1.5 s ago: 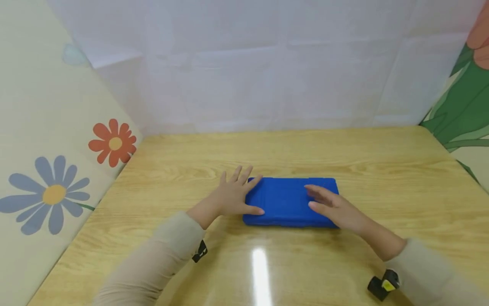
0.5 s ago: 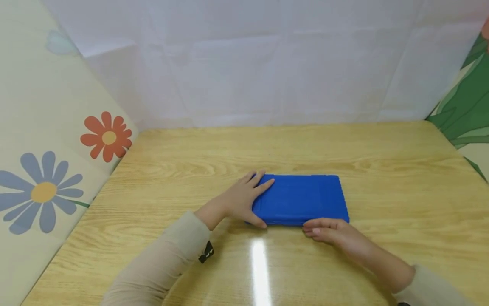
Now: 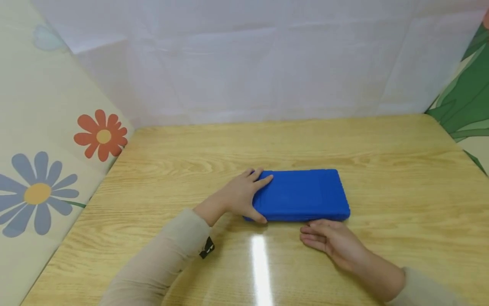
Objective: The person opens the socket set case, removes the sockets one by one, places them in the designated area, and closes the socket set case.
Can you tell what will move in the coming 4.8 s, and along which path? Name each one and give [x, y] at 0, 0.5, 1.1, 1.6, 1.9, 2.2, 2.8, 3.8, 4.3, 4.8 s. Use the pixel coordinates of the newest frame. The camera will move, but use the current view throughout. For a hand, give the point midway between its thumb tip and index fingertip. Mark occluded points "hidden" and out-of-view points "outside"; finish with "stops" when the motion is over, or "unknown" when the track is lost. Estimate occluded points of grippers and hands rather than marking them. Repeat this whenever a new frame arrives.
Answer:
blue plastic socket set case: [298, 196] [298, 192] [293, 191] [292, 195] [292, 196] [291, 196] [290, 195] [287, 193] [284, 182] [279, 185]
left hand: [254, 196] [254, 193] [250, 194] [249, 197] [248, 195] [246, 192] [245, 187] [236, 204] [237, 206] unknown
right hand: [290, 225] [285, 213] [283, 214] [282, 222] [284, 222] [292, 213] [314, 189] [314, 163] [310, 134] [299, 143]

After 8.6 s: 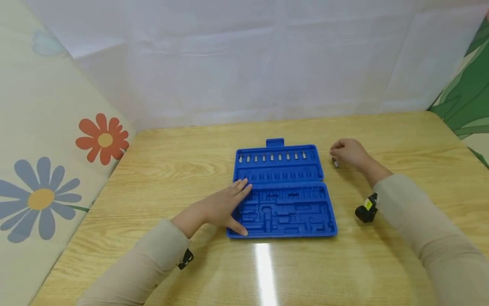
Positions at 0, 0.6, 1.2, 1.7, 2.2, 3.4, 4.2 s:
small silver bit socket: [304, 155] [304, 155] [304, 156] [304, 154] [305, 154] [344, 161] [345, 162]
right hand: [314, 150] [291, 152] [286, 155] [287, 151] [289, 149] [326, 154] [324, 157]

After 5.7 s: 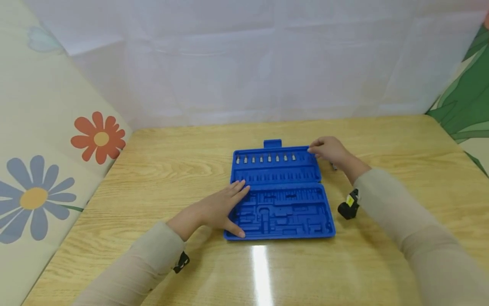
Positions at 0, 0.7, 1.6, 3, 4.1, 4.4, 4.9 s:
small silver bit socket: [294, 156] [293, 157] [293, 158] [311, 155] [349, 162] stops
right hand: [292, 148] [276, 156] [278, 154] [294, 149] [329, 156] stops

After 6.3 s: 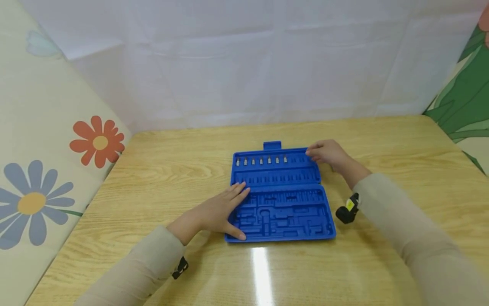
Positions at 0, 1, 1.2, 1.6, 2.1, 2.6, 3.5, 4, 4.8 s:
small silver bit socket: [285, 159] [285, 160] [285, 159] [286, 159] [286, 157] [311, 156] [352, 162] stops
right hand: [291, 152] [269, 160] [268, 157] [268, 154] [267, 152] [293, 149] [334, 155] [333, 159] [334, 159]

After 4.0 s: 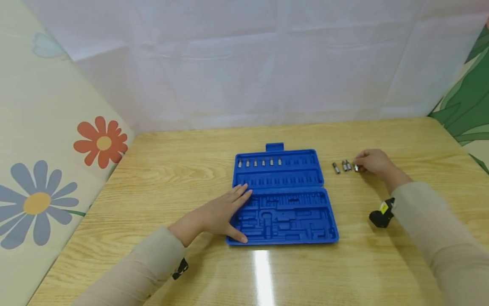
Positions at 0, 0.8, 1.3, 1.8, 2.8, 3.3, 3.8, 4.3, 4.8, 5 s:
small silver bit socket: [280, 162] [280, 162] [280, 162] [280, 162] [279, 163] [279, 162] [279, 161] [279, 160] [291, 157] [304, 155]
right hand: [336, 161] [338, 161] [336, 153] [300, 153] [265, 161] [261, 160] [260, 158] [262, 156] [273, 150] [286, 149]

